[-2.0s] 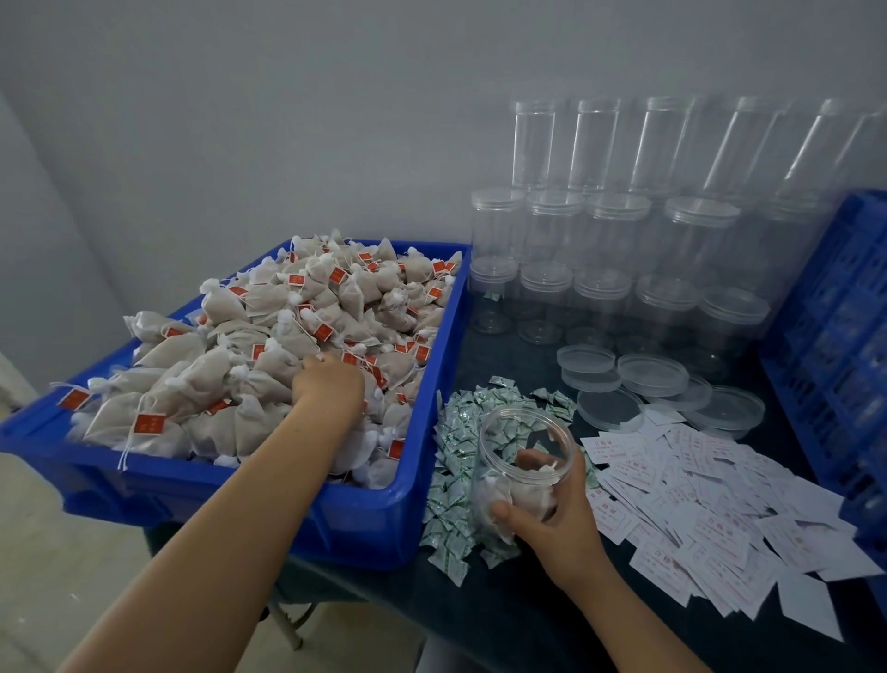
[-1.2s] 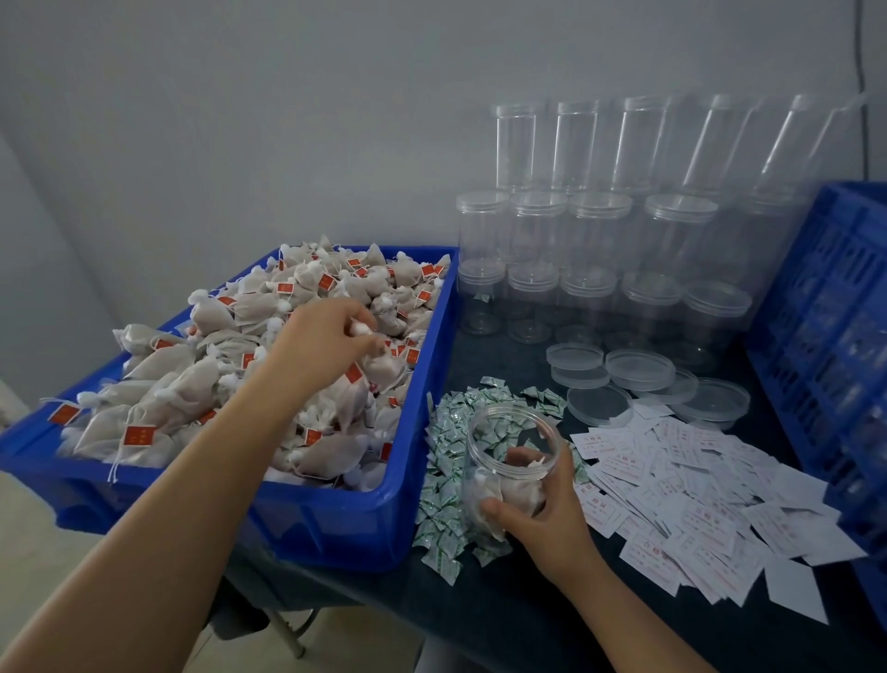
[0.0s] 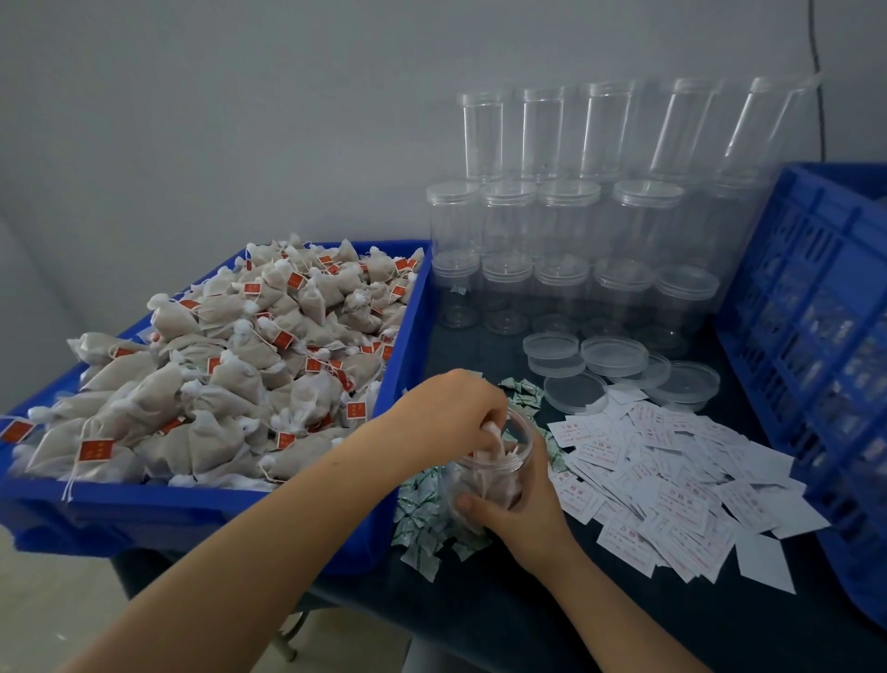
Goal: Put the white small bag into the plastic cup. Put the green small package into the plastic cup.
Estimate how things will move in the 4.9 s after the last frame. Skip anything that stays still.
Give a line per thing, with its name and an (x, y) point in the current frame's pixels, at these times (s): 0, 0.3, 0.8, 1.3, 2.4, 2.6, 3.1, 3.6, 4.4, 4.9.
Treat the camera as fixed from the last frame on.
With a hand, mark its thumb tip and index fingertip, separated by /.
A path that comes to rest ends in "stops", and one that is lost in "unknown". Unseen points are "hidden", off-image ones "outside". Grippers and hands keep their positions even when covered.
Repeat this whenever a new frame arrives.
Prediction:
small white bag with red tag: (491, 443) (486, 475) (487, 473) hidden hidden hidden hidden hidden hidden hidden
small white bag with red tag: hidden hidden hidden (358, 370) (364, 339) (437, 332) (496, 401) (499, 461) (487, 467) (485, 464)
left hand: (492, 428)/(490, 427) (503, 443)/(477, 456) (505, 367)/(486, 384) (349, 392)/(343, 359) (373, 312)/(364, 308) (445, 314)/(440, 306) (501, 389)/(499, 379) (518, 427)/(522, 411) (519, 328)/(509, 346) (465, 390)/(468, 394)

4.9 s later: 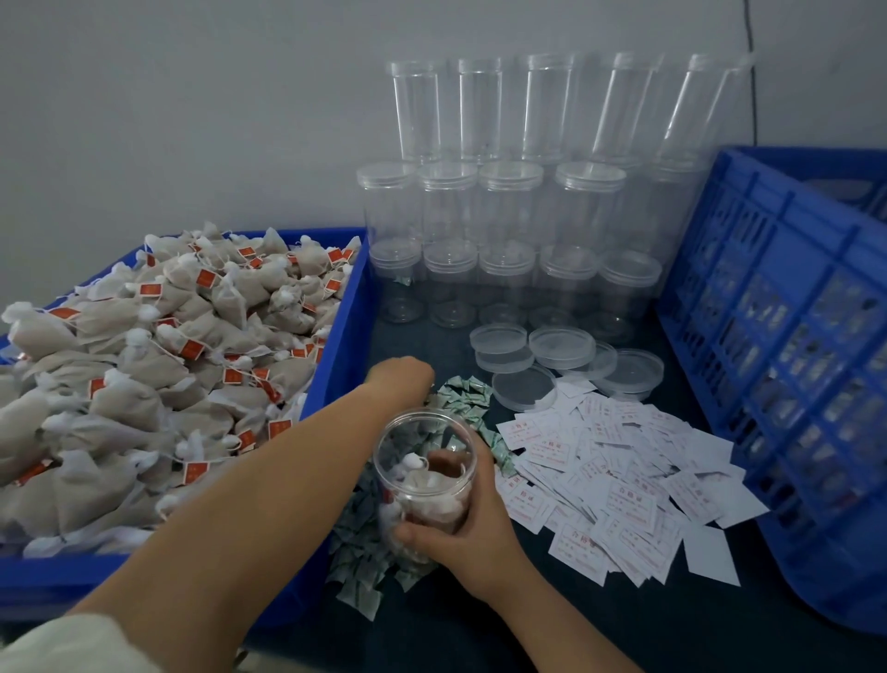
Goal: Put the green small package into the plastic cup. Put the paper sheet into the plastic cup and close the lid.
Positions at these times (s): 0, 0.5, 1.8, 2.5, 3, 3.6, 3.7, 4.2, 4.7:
clear plastic cup with white bags: (424, 484) (426, 482) (639, 494) (660, 502) (661, 502) (661, 501) (661, 503) (661, 502) (666, 508)
small green packet: hidden (436, 343) (632, 475) (656, 489) (657, 487) (655, 486) (655, 487) (655, 490) (658, 500)
white paper slip with red print: hidden hidden hidden (554, 442) (548, 442) (543, 450) (543, 449) (637, 389) (708, 485)
left hand: (408, 393)/(412, 397) (423, 351)/(412, 354) (560, 415)/(544, 405) (559, 447)/(522, 427) (541, 437)/(528, 423) (529, 426)/(529, 426) (529, 424)/(529, 426) (628, 370)/(614, 365) (695, 450)/(690, 454)
right hand: (390, 540)/(441, 427) (388, 535)/(436, 426) (598, 539)/(674, 444) (600, 547)/(684, 455) (613, 547)/(688, 455) (616, 546)/(687, 454) (617, 545)/(689, 454) (611, 541)/(693, 453) (604, 535)/(674, 455)

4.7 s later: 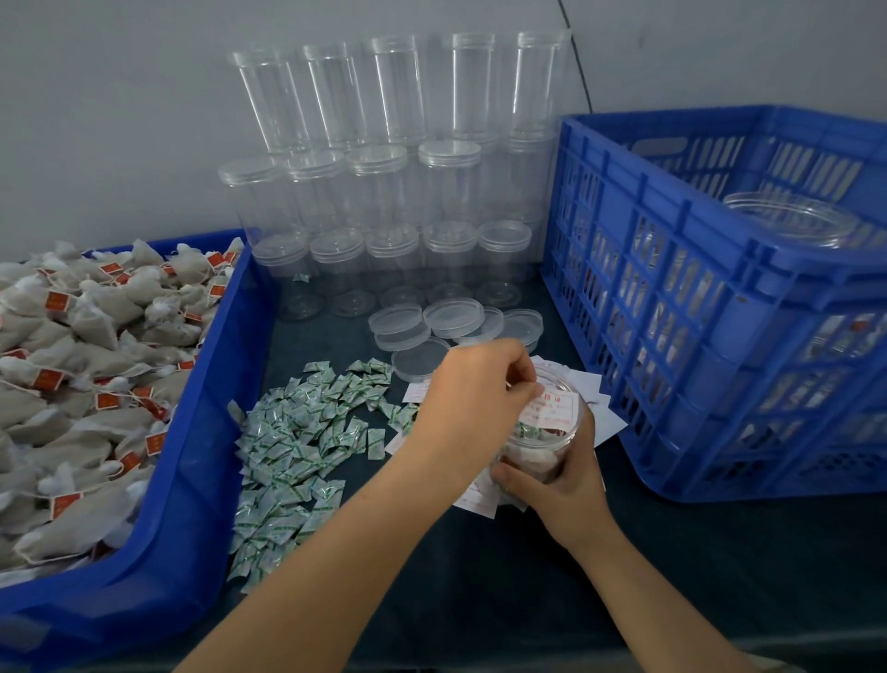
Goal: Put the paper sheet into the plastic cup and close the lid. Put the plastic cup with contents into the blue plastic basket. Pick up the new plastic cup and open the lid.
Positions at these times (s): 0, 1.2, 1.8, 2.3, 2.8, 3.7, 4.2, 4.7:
clear plastic cup with white bags: (535, 438) (513, 436) (534, 368) outside (734, 177) (707, 196) stops
white paper slip with red print: (550, 408) (521, 421) (527, 345) hidden hidden hidden hidden hidden
left hand: (538, 381)/(532, 384) (523, 516)/(500, 394) (559, 446)/(533, 322) (537, 312)/(523, 265) (579, 326)/(576, 294) (555, 341)/(554, 313) (453, 260)/(447, 238) (420, 266)/(413, 247)
right hand: (487, 474)/(538, 392) (497, 486)/(533, 381) (522, 393)/(456, 298) outside (682, 174)/(703, 152) (642, 111)/(685, 97) (408, 113)/(450, 72) (413, 170)/(459, 129)

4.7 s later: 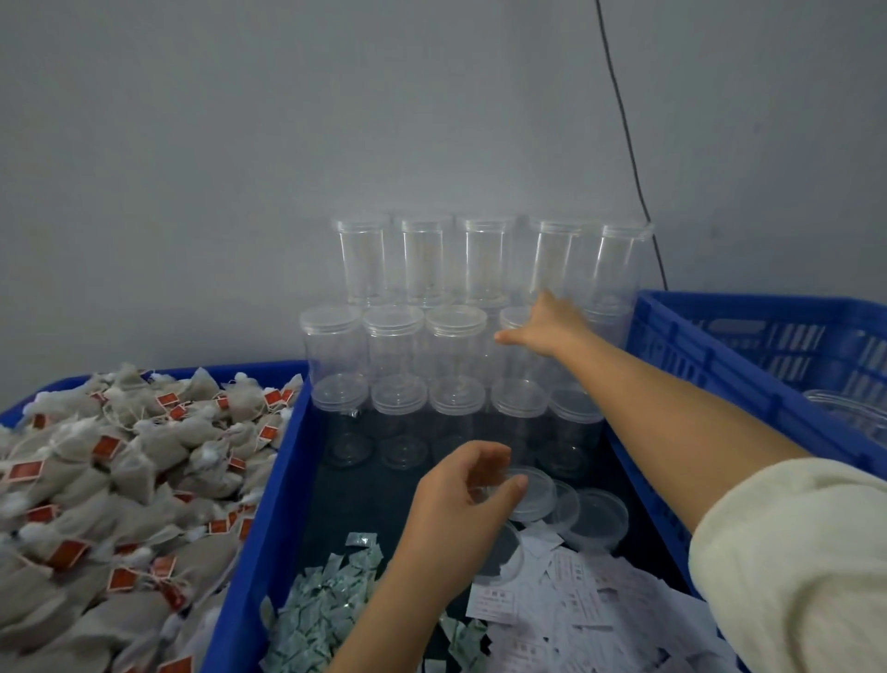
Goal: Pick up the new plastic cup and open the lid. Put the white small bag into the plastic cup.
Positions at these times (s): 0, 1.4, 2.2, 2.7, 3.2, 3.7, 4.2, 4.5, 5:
clear plastic cup: (524, 359) (493, 585) outside outside outside (447, 660) outside outside outside
clear round plastic lid: (524, 319) (495, 546) (560, 581) (572, 574) (561, 485) (521, 484) (520, 500) stops
left hand: (524, 476)/(518, 453) (536, 653)/(460, 516) unknown
right hand: (494, 337)/(539, 299) (451, 523)/(466, 520) (551, 585)/(497, 581) (558, 555)/(477, 547) (543, 485)/(570, 463) (503, 501)/(544, 463) outside/(441, 517) outside/(420, 544) outside/(376, 634)

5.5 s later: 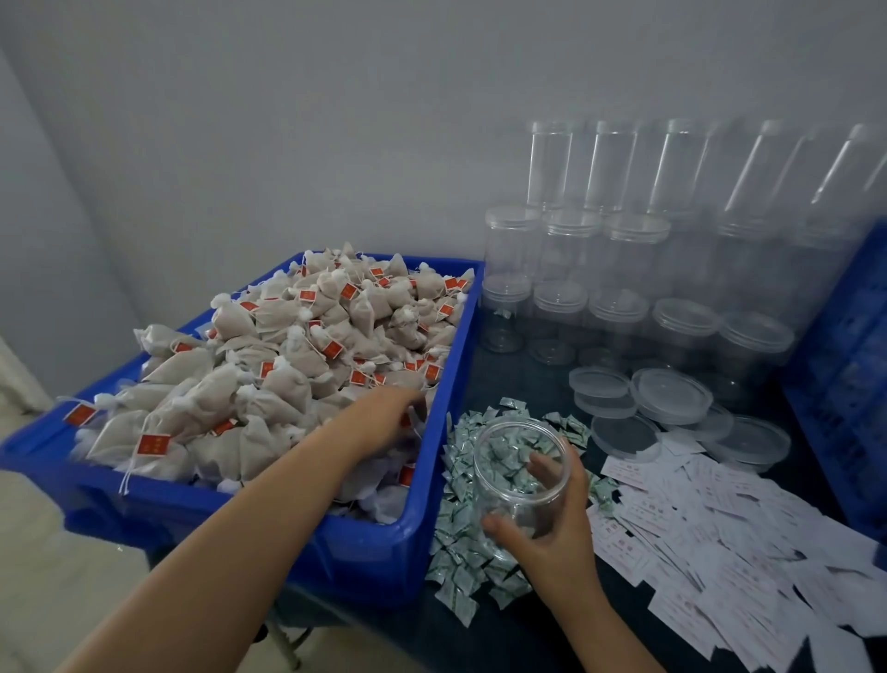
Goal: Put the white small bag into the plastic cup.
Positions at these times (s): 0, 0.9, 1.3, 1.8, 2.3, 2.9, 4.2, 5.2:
small white bag with red tag: (413, 420) (534, 434) (533, 489) (525, 509) (524, 522) (526, 518) hidden hidden
small white bag with red tag: hidden hidden hidden hidden hidden hidden (542, 401) (537, 485)
left hand: (415, 434)/(424, 417) (540, 436)/(551, 411) (528, 496)/(539, 474) (541, 471)/(551, 453) (449, 402)/(433, 350) (430, 424)/(426, 422) (546, 383)/(543, 376) (555, 445)/(555, 441)
right hand: (473, 533)/(548, 435) (485, 519)/(555, 433) (480, 518)/(553, 433) (478, 517)/(548, 430) (484, 524)/(553, 438) (482, 519)/(557, 442) (486, 514)/(561, 438) (485, 508)/(557, 432)

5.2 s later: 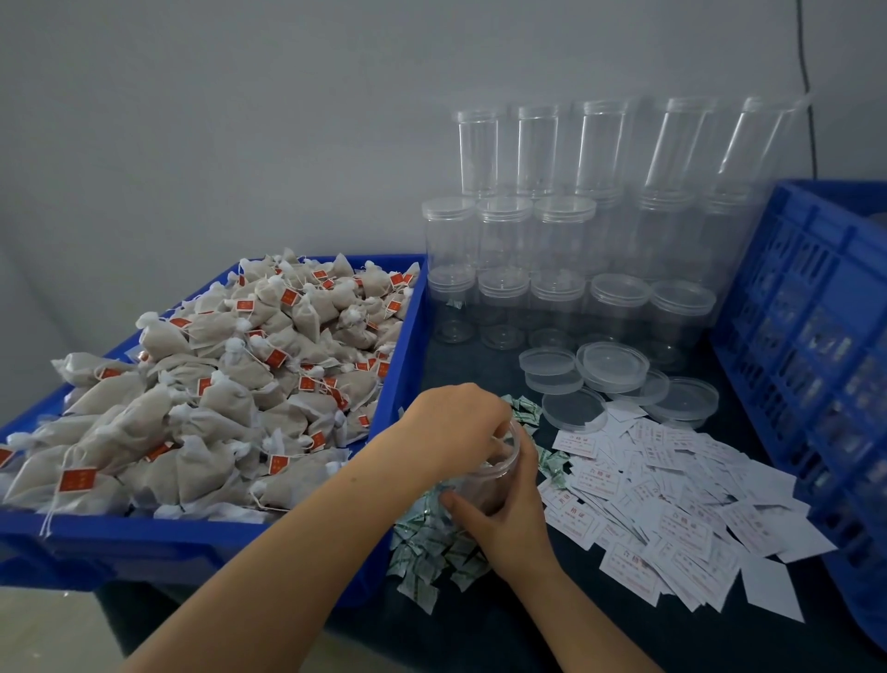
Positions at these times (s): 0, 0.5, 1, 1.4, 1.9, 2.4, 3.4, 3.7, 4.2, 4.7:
small white bag with red tag: hidden hidden hidden hidden (275, 368) (379, 340) (483, 447) (482, 470) (474, 483) (473, 480)
left hand: (499, 426)/(501, 423) (344, 368)/(333, 327) (275, 397)/(268, 377) (249, 390)/(245, 372) (289, 359)/(277, 369) (393, 308)/(388, 308) (506, 418)/(481, 418) (503, 415)/(476, 422) (407, 346)/(401, 353) (393, 381)/(388, 365)

